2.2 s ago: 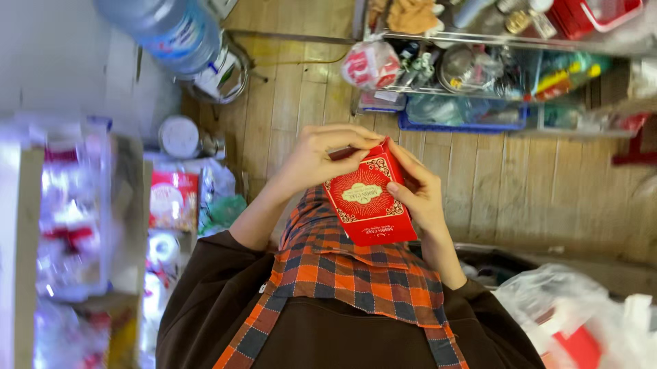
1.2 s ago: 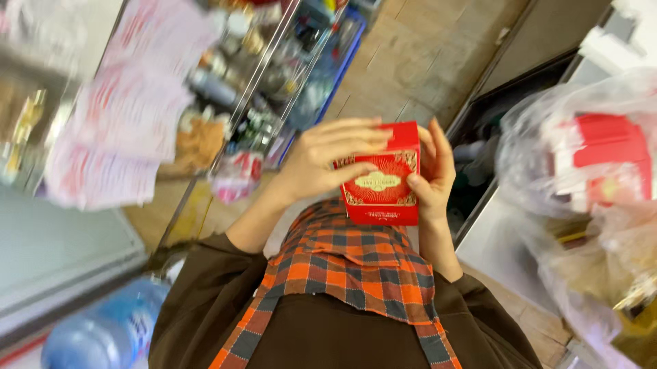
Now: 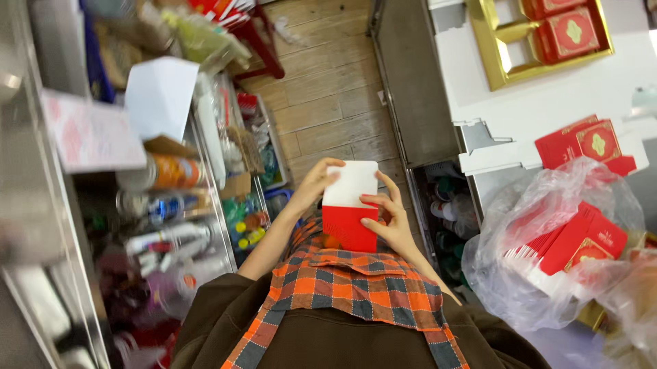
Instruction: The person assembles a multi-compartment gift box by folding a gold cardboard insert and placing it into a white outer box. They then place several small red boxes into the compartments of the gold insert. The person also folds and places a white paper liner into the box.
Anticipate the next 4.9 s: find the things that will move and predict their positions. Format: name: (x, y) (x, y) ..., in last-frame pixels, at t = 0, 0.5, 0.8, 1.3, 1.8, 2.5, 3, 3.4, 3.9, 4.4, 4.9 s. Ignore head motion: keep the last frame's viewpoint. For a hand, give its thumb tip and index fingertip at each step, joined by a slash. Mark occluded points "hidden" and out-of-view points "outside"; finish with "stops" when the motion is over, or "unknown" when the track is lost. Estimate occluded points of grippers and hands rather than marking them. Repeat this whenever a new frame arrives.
small red mooncake box: (350, 215) (470, 51) outside outside outside outside outside outside outside stops
small red mooncake box: (590, 146) (590, 146) (590, 146) (590, 146) (590, 146) (590, 146) (590, 146) (590, 146) (590, 146) (610, 153) outside
left hand: (339, 176)/(343, 164) (399, 105)/(410, 104) (444, 72)/(448, 63) (496, 6)/(510, 6) outside outside (503, 5)/outside (491, 8)/outside outside (506, 1)/outside outside
right hand: (364, 221)/(363, 201) (434, 126)/(438, 118) (464, 83)/(467, 82) (512, 48)/(508, 53) (493, 10)/(529, 34) (536, 3)/outside (520, 57)/(561, 21) (508, 51)/(548, 23) (532, 62)/(564, 53) (577, 151)/(583, 160) (545, 65)/(557, 62)

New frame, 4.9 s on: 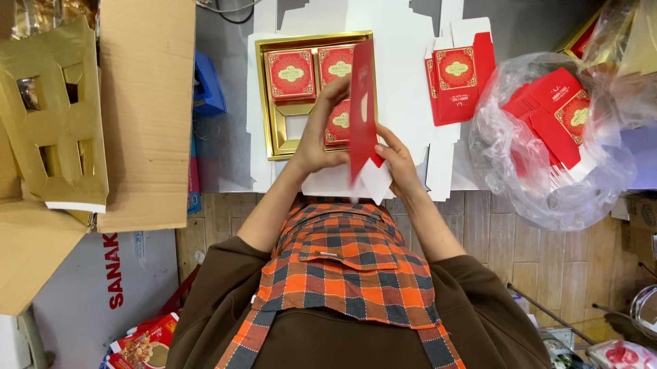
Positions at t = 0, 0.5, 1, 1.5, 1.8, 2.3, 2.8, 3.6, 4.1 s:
small red mooncake box: (362, 113) (358, 154) (354, 135) (352, 163) (347, 193) (343, 222) (338, 221) (365, 175) (354, 196)
left hand: (357, 158)/(344, 80) (359, 189)/(362, 141) (340, 148)/(336, 108) (346, 151)/(331, 118) (327, 158)/(326, 156) (335, 195)/(334, 185) (324, 193)/(328, 185) (367, 233)/(363, 225) (323, 170)/(326, 155)
right hand: (379, 147)/(374, 125) (375, 178)/(358, 151) (381, 132)/(364, 126) (367, 159)/(381, 124) (366, 166)/(373, 160) (361, 192)/(365, 184) (360, 178)/(363, 181) (408, 145)/(379, 137) (381, 183)/(379, 143)

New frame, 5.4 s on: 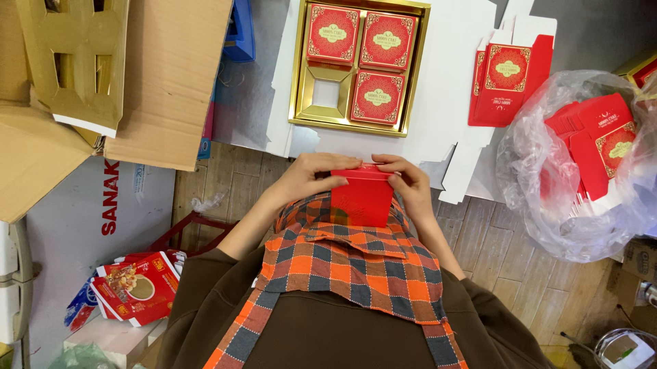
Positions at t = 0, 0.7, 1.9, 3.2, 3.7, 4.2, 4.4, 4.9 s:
small red mooncake box: (361, 196) (360, 167) (324, 93) (314, 85) (328, 84) stops
small red mooncake box: (511, 77) (511, 77) (511, 77) (511, 77) (511, 77) (507, 70) (511, 69) (425, 55)
gold four-compartment gift box tray: (358, 67) (358, 67) (356, 65) (352, 54) (361, 57) stops
left hand: (345, 181)/(357, 163) (331, 187)/(340, 118) (332, 130)/(328, 116) (310, 98)/(294, 77) (367, 84)/(357, 43) (365, 82)/(357, 44) (364, 80)/(356, 44) (410, 72)/(392, 20)
right hand: (390, 175)/(381, 170) (361, 222)/(368, 183) (335, 110)/(313, 69) (308, 111)/(302, 68) (417, 75)/(426, 57) (467, 86)/(490, 80) (487, 81)/(492, 86) (463, 115)/(464, 100)

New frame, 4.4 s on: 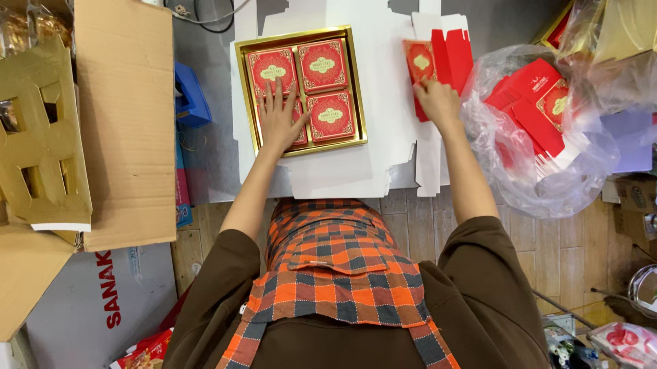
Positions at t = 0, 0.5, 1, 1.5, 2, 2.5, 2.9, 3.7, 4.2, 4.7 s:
small red mooncake box: (433, 67) (347, 80) (333, 167) (344, 131) (338, 138) (341, 192) (342, 218) (341, 227) stops
left hand: (310, 112)/(293, 84) (339, 98)/(311, 59) (328, 189)/(330, 129) (323, 159)/(289, 102) (329, 145)/(301, 102) (325, 158)/(320, 162) (330, 192)/(327, 190) (327, 201)/(324, 188) (315, 202)/(326, 191) (319, 202)/(322, 195)
right hand: (419, 82)/(425, 84) (402, 119)/(399, 106) (352, 172)/(338, 146) (344, 157)/(346, 137) (372, 139)/(388, 96) (364, 158)/(358, 156) (358, 179)/(363, 178) (353, 187)/(356, 181) (357, 185)/(356, 185) (351, 185)/(352, 191)

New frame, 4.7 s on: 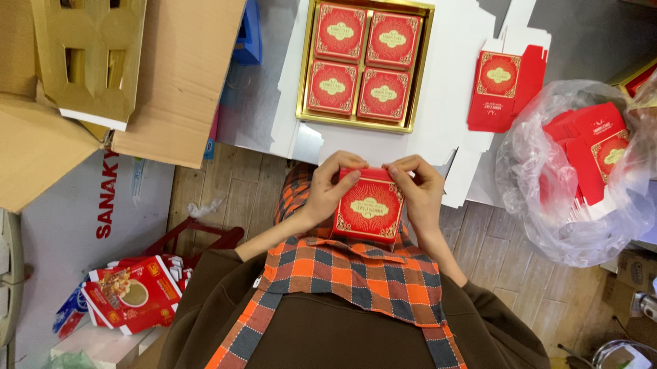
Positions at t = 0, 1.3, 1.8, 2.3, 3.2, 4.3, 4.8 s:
small red mooncake box: (384, 94) (384, 94) (384, 94) (384, 94) (384, 94) (40, 218) hidden
small red mooncake box: (332, 87) (332, 87) (332, 87) (332, 87) (332, 87) outside hidden
small red mooncake box: (369, 206) (353, 182) (354, 194) (355, 195) (533, 16) stops
gold four-compartment gift box tray: (363, 64) (363, 64) (363, 64) (363, 64) (365, 61) outside hidden
left hand: (357, 175)/(361, 169) (346, 148)/(347, 134) (349, 178)/(357, 168) (348, 172)/(356, 163) (318, 100)/(296, 83) (79, 274)/(68, 259) outside
right hand: (393, 169)/(392, 174) (369, 191)/(377, 158) (376, 181)/(378, 172) (372, 172)/(372, 171) (445, 128)/(449, 119) (109, 239)/(96, 189) (90, 319)/(64, 316)

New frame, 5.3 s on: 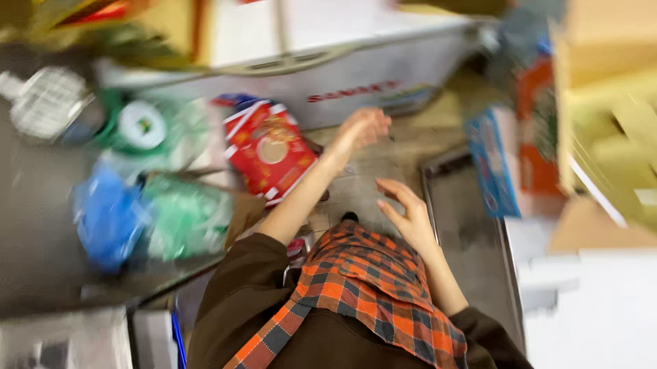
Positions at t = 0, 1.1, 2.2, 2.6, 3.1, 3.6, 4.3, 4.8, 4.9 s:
white and gold flat cardboard box blank: (595, 307) (579, 313) (592, 332) (611, 328) (618, 330) (601, 333) (599, 328) (594, 330) (592, 332)
left hand: (370, 115)/(382, 112) (508, 349)/outside (655, 368)/outside outside (584, 361)/outside (564, 366)/outside (589, 352)/(602, 357) (577, 347)/(601, 353) (568, 344)/(601, 348)
right hand: (381, 204)/(380, 183) outside outside outside outside outside outside outside outside

